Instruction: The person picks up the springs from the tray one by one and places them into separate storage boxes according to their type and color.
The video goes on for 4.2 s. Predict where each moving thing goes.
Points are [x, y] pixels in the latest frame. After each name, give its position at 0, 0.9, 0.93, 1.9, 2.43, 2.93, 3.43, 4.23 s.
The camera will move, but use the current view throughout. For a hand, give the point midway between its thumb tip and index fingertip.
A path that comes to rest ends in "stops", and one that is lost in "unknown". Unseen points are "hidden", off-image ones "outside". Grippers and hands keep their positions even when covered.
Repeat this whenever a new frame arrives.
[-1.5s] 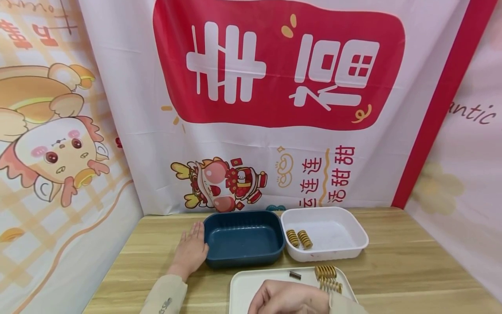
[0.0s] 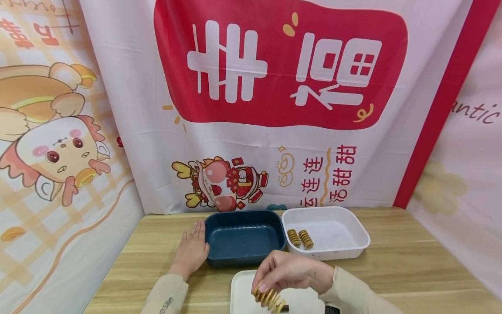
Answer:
large gold coil spring: [270, 299] [268, 282] [268, 281] [279, 252] [294, 240] [308, 237] [316, 240] [317, 240]
right hand: [252, 286] [257, 270] [257, 269] [271, 245] [289, 234] [305, 231] [310, 234] [309, 236]

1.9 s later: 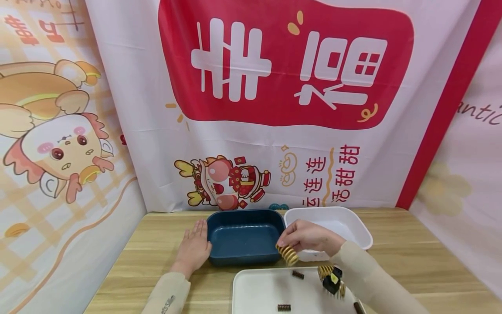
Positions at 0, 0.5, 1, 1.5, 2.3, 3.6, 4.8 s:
large gold coil spring: [287, 253] [300, 241] [313, 238] [321, 240] [321, 241] [332, 240] [332, 240]
right hand: [274, 245] [291, 234] [307, 231] [312, 234] [311, 236] [310, 228] [298, 249]

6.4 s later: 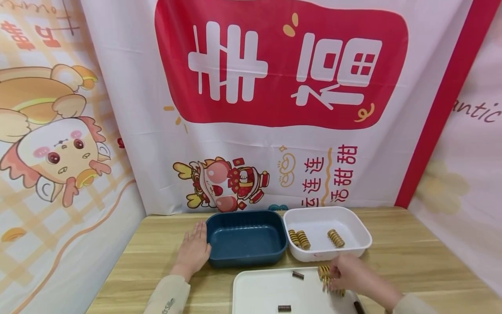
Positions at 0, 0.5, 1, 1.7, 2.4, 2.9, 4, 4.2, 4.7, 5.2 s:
large gold coil spring: [333, 288] [329, 282] [328, 283] [327, 283] [327, 283] [323, 284] [310, 286] [310, 286] [313, 282] [316, 272]
right hand: [328, 284] [329, 287] [328, 288] [327, 288] [328, 289] [322, 291] [304, 285] [304, 283] [305, 279] [308, 269]

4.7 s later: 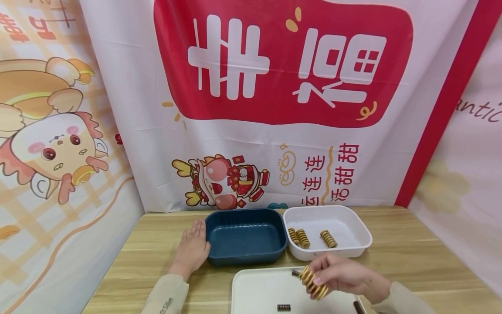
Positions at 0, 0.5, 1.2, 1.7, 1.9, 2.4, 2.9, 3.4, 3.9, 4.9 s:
large gold coil spring: [314, 283] [317, 273] [317, 235] [314, 220] [314, 220] [321, 231] [315, 239] stops
right hand: [306, 280] [309, 270] [312, 233] [309, 219] [309, 219] [315, 232] [311, 239] [313, 237] [313, 244] [318, 274]

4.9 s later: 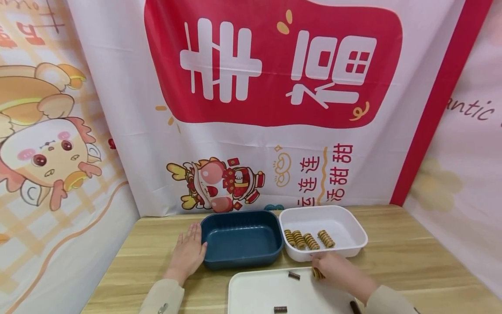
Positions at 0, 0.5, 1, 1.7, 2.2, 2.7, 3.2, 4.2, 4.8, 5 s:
large gold coil spring: [318, 273] [319, 274] [319, 275] [321, 274] [320, 285] [317, 284] [313, 283] [314, 282] [319, 264] [324, 254]
right hand: [314, 275] [313, 277] [312, 276] [312, 277] [305, 279] [305, 273] [301, 272] [301, 271] [307, 253] [314, 244]

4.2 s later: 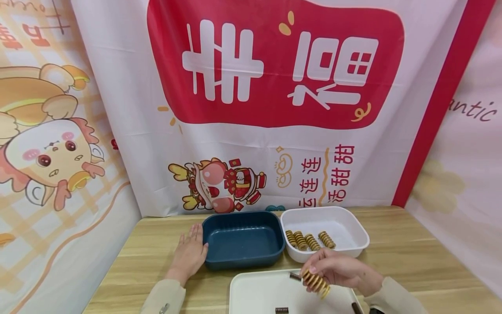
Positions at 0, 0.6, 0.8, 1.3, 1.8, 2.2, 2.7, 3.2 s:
large gold coil spring: [315, 283] [320, 265] [325, 255] [334, 237] [342, 236] [338, 240] [330, 241] [331, 240]
right hand: [302, 272] [308, 254] [315, 245] [326, 229] [333, 231] [329, 232] [325, 230] [343, 214]

